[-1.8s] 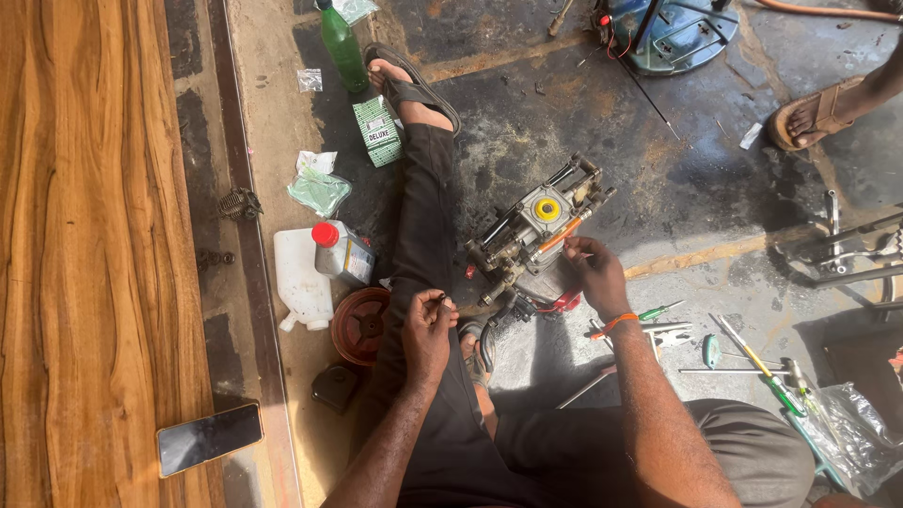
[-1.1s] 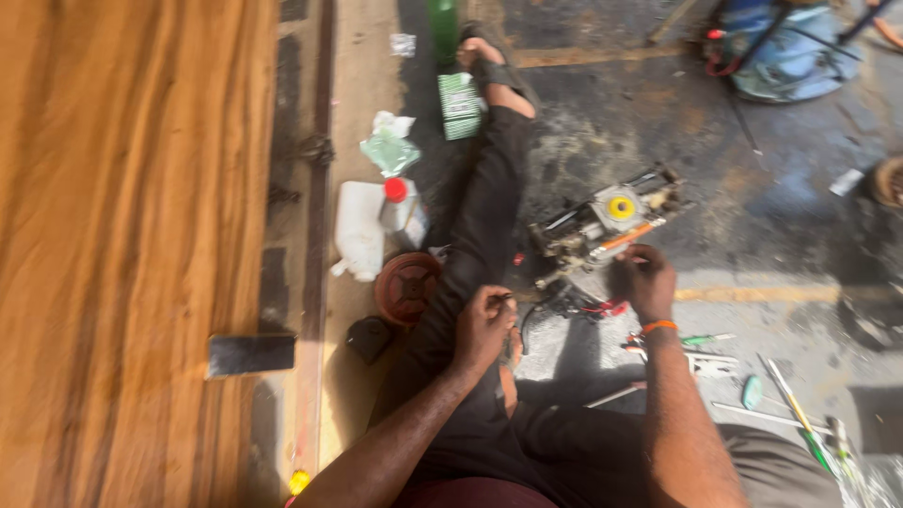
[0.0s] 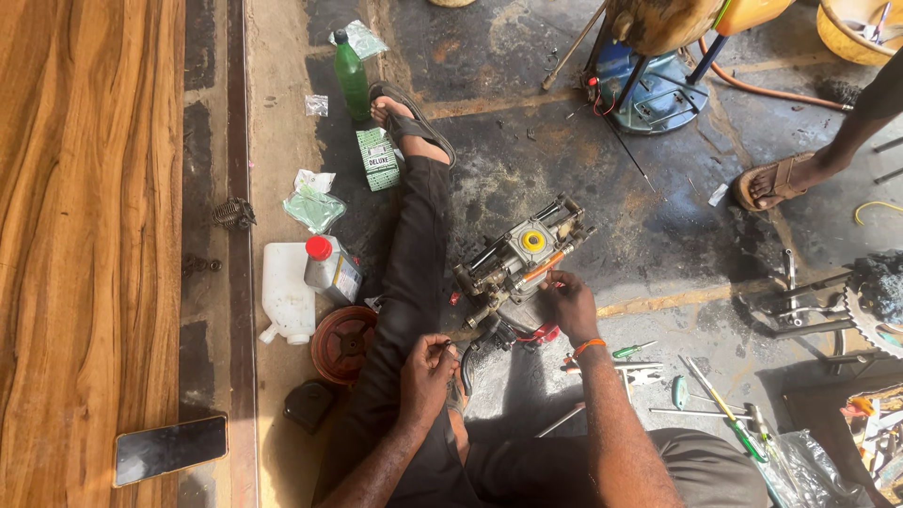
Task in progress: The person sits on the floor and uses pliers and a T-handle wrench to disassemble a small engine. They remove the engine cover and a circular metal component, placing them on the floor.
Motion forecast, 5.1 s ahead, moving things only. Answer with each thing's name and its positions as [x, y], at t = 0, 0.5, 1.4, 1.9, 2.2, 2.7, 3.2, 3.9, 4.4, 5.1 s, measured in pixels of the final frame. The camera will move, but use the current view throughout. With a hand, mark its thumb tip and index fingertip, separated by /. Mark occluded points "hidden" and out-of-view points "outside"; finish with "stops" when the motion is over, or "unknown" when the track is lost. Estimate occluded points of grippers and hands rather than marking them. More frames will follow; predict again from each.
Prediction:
metal pump assembly with yellow cap: [528, 253] [528, 253] [528, 253] [528, 253] [528, 253] [528, 253] [528, 253] [542, 244] [559, 272] [566, 279]
small engine with red cover: [528, 313] [528, 313] [528, 313] [528, 313] [528, 313] [528, 313] [528, 313] [582, 292] [601, 287] [556, 299]
clear plastic bag: [810, 473] [810, 473] [810, 473] [810, 473] [810, 473] [810, 473] [810, 473] [810, 473] [810, 473] outside
left hand: [451, 349]/[449, 341] [449, 354]/[447, 347] [451, 352]/[448, 344] [449, 340]/[475, 351] [383, 346]/[390, 343] [396, 327]/[409, 322] [410, 307]/[400, 291] [545, 260]/[506, 202] [537, 303]/[539, 224] [535, 326]/[516, 254]
right hand: [543, 285]/[546, 280] [544, 285]/[547, 277] [542, 283]/[544, 276] [482, 354]/[464, 347] [431, 449]/[417, 420] outside outside/[538, 461] outside outside [785, 412]/[789, 384]

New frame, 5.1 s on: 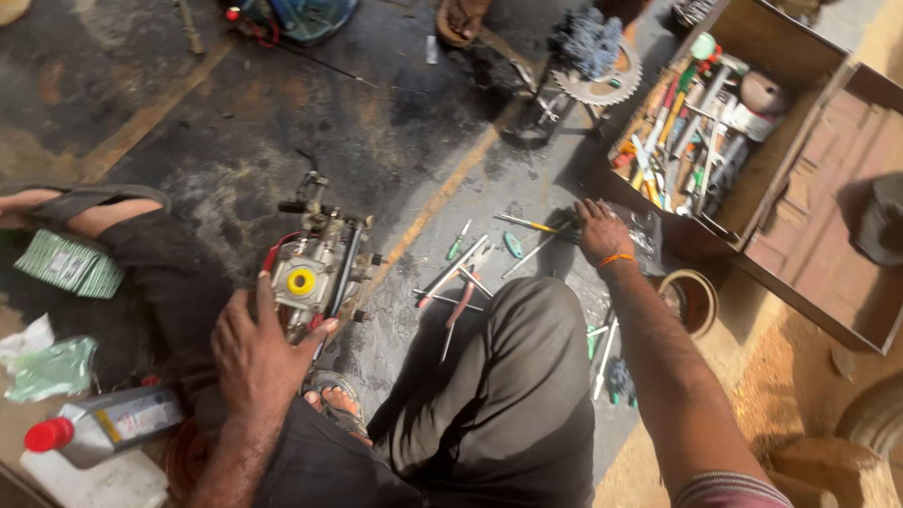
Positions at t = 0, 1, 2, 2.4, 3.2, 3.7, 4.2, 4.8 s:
metal pump assembly with yellow cap: [310, 279] [270, 266] [264, 271] [261, 273] [272, 282] [259, 274] [251, 274] [245, 271]
small engine with red cover: [317, 303] [307, 305] [316, 292] [311, 291] [306, 323] [307, 308] [305, 296] [299, 293]
small steel spanner: hidden hidden hidden hidden [349, 312] [300, 324] [296, 306] [295, 299]
clear plastic bag: [635, 237] [615, 272] stops
left hand: [331, 330]/[258, 278] [288, 313]/[221, 254] [294, 320]/[213, 268] [295, 317]/[210, 272] [286, 325]/[220, 255] [286, 320]/[211, 252] [284, 318]/[204, 255] [279, 322]/[201, 259]
right hand: [589, 223]/[581, 198] [486, 249]/[467, 238] [291, 303]/[277, 296] [311, 293]/[277, 296] [354, 328]/[345, 325] [303, 321]/[291, 327] [293, 305]/[286, 309] [299, 303]/[289, 299]

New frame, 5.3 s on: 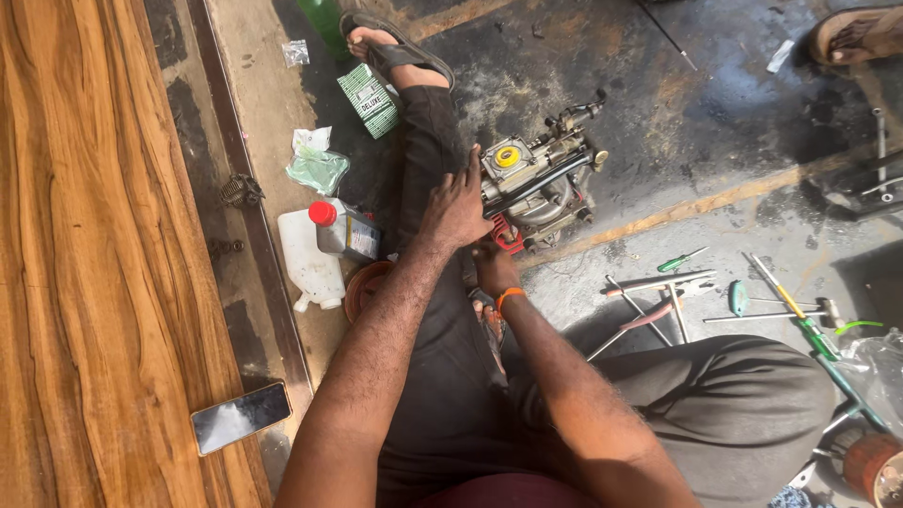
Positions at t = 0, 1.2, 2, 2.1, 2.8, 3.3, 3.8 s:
metal pump assembly with yellow cap: [515, 169] [532, 162] [526, 164] stops
small steel spanner: hidden hidden [503, 260] [506, 241] hidden hidden [533, 228]
left hand: [491, 227]/[470, 146] [518, 223]/[481, 141] [506, 217]/[476, 145] [508, 215]/[475, 148] [514, 214]/[478, 150] [513, 215]/[474, 151] [504, 209]/[474, 140]
right hand: [478, 249]/[480, 244] [463, 256]/[476, 253] [492, 264]/[481, 268] [498, 250]/[484, 251] [501, 217]/[496, 214] [497, 219]/[493, 218] [539, 231]/[532, 249]

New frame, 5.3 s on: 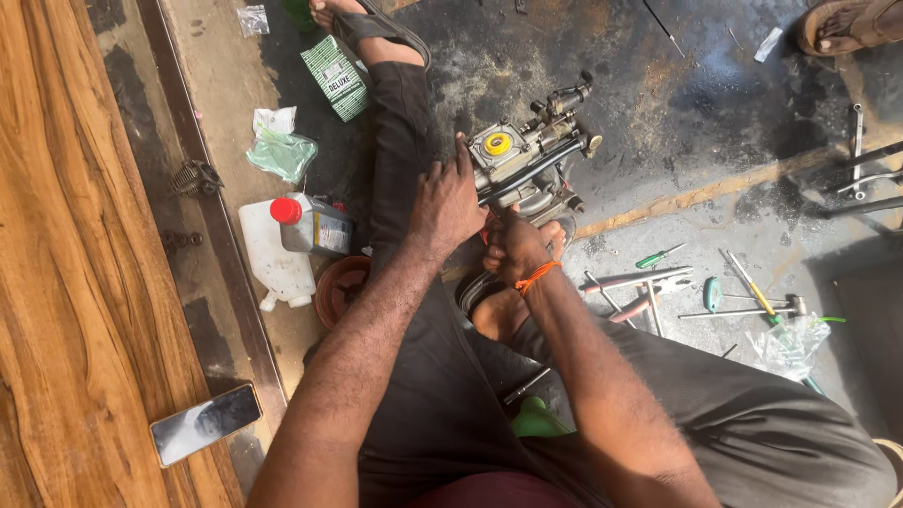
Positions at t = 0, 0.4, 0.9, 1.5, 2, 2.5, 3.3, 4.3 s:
small steel spanner: [505, 206] [499, 221] [506, 208] [500, 214] [499, 210] [518, 220] [526, 225] [646, 284]
left hand: [488, 207]/[455, 132] [484, 206]/[454, 130] [488, 197]/[454, 126] [491, 199]/[457, 131] [491, 201]/[456, 133] [490, 201]/[455, 126] [497, 202]/[459, 144] [509, 197]/[500, 204]
right hand: [510, 201]/[498, 223] [511, 200]/[510, 226] [511, 221]/[503, 240] [487, 223]/[478, 217] [492, 205]/[482, 214] [527, 221]/[515, 233] [538, 221]/[526, 236] [649, 294]/[635, 306]

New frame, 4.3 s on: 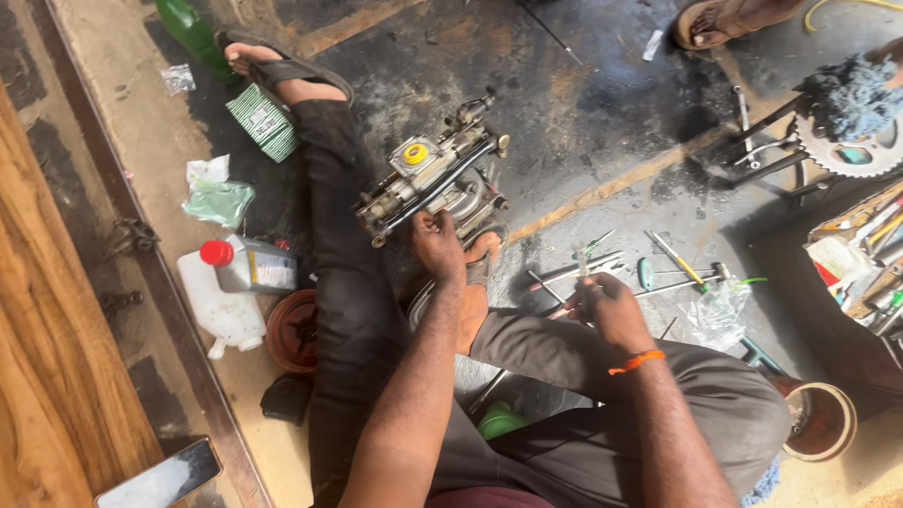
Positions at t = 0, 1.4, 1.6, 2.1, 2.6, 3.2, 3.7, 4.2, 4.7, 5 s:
right hand: [587, 280]/[577, 293] [585, 273]/[576, 283] [585, 269]/[577, 282] [585, 267]/[577, 279] [584, 267]/[577, 280] [587, 270]/[580, 282] [587, 268]/[578, 280] [595, 271]/[593, 271] stops

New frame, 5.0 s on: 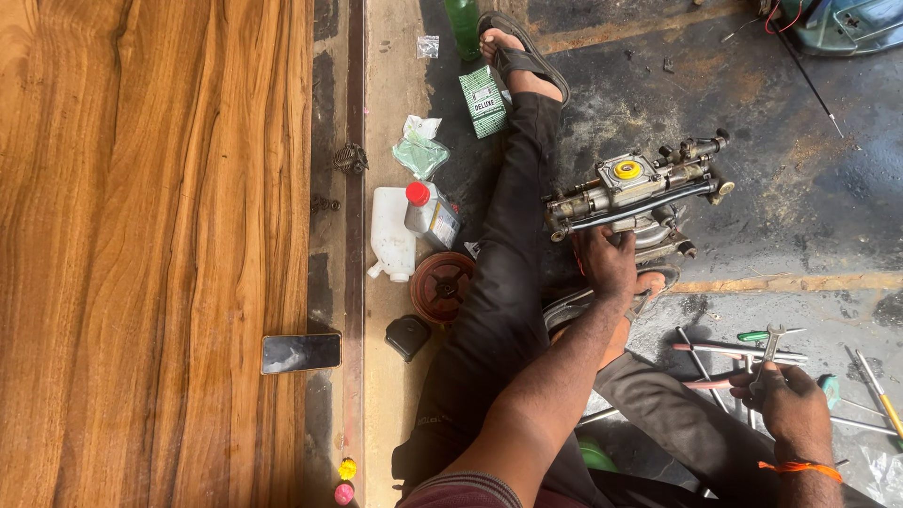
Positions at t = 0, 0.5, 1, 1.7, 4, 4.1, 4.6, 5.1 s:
metal pump assembly with yellow cap: [632, 188] [632, 188] [632, 188] [632, 188] [632, 188] [632, 188] [618, 197] [610, 149]
small steel spanner: [769, 351] [772, 352] [774, 351] [777, 357] hidden hidden hidden [686, 360]
left hand: [631, 231]/[611, 233] [631, 238]/[606, 233] [622, 240]/[603, 240] [509, 222]/[508, 216] [416, 301]/[410, 296] [420, 284]/[413, 281] [623, 208]/[590, 154] [620, 172]/[585, 145]
right hand: [772, 365]/[755, 371] [773, 371]/[758, 374] [773, 368]/[754, 375] [760, 359]/[778, 362] unknown

